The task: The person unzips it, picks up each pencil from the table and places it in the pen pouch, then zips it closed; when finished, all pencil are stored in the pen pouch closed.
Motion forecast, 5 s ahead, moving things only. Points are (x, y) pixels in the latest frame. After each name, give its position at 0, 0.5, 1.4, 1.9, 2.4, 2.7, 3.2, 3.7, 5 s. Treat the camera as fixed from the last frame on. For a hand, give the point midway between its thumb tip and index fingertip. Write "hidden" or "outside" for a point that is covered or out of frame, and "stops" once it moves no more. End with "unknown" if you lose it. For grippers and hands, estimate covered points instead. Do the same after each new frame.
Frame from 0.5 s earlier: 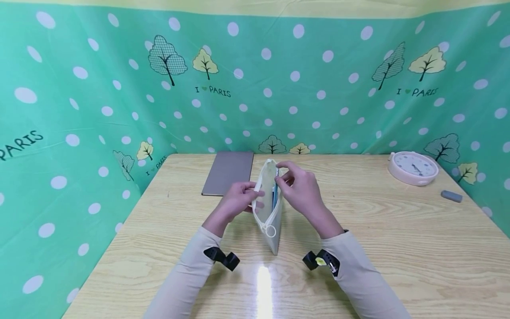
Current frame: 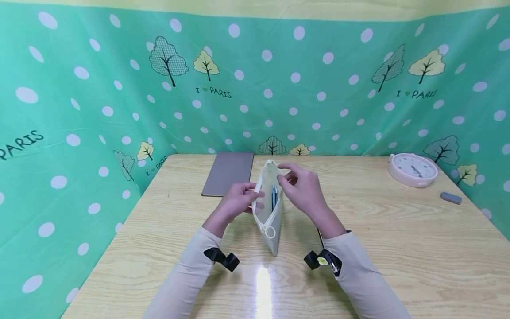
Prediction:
light blue pencil: hidden (331, 233) (331, 233) (332, 231) (334, 231) (335, 232) (338, 217) (308, 178) (277, 188)
right hand: (276, 172) (291, 165) (321, 205) (322, 201) (321, 201) (322, 203) (329, 181) (329, 146) (283, 162)

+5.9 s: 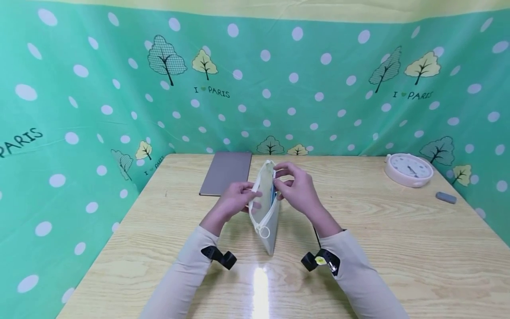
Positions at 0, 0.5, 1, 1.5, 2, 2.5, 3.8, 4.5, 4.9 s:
tan wooden pencil: (323, 228) (323, 228) (323, 228) (323, 228) (323, 228) (323, 228) (329, 228) (323, 199) (307, 177)
right hand: (271, 176) (271, 176) (268, 177) (268, 176) (267, 173) (282, 168) (310, 202) (318, 165) (319, 143)

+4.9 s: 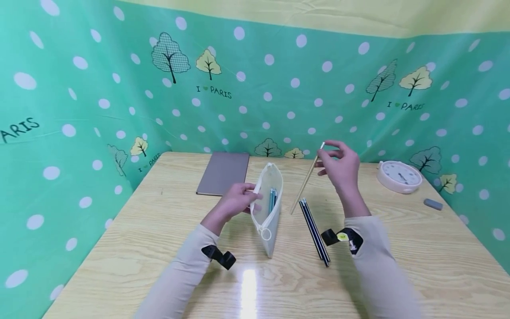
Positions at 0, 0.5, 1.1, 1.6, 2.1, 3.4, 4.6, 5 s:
tan wooden pencil: (308, 178) (296, 177) (283, 183) (279, 185) (272, 191) hidden hidden hidden
right hand: (319, 146) (316, 146) (298, 153) (285, 158) (272, 171) (273, 172) (305, 202) (306, 203)

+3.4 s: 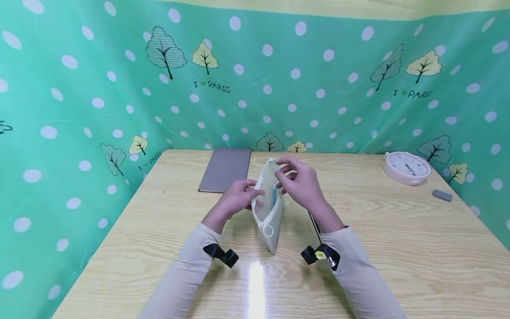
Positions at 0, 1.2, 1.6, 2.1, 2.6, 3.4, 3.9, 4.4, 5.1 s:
black striped pencil: (319, 225) (319, 225) (325, 227) (316, 197) (298, 179) (284, 187) (280, 191) (279, 191) (277, 198)
right hand: (274, 168) (308, 197) (309, 199) (313, 162) (316, 146) (294, 155) (279, 169) stops

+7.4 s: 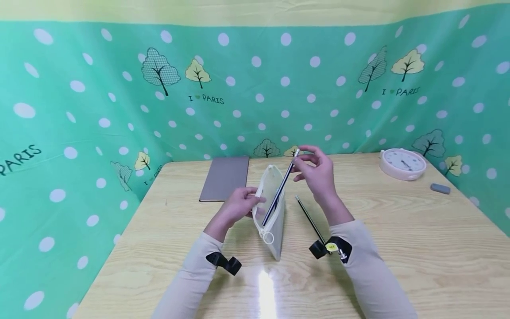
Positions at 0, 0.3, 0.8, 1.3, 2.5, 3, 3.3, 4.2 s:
navy striped pencil: (281, 187) (275, 189) (271, 189) (272, 190) (273, 193) (272, 193) (273, 200) (271, 201)
right hand: (294, 154) (284, 160) (277, 164) (276, 166) (274, 177) (273, 175) (278, 173) (295, 193)

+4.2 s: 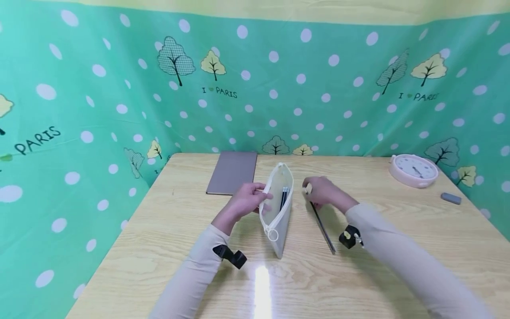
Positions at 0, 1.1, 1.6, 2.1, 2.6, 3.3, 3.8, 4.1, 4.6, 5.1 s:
translucent zip pen pouch: (277, 211) (277, 210) (277, 211) (277, 211) (277, 211) (277, 211) (278, 205) (276, 203) (280, 201) (297, 183)
black pencil: (320, 223) (294, 184) (291, 183) (284, 189) (282, 192) (286, 196) hidden hidden hidden hidden
right hand: (304, 192) (306, 152) (304, 152) (282, 170) (280, 175) (283, 173) (266, 234) (267, 236) (266, 220) (285, 196)

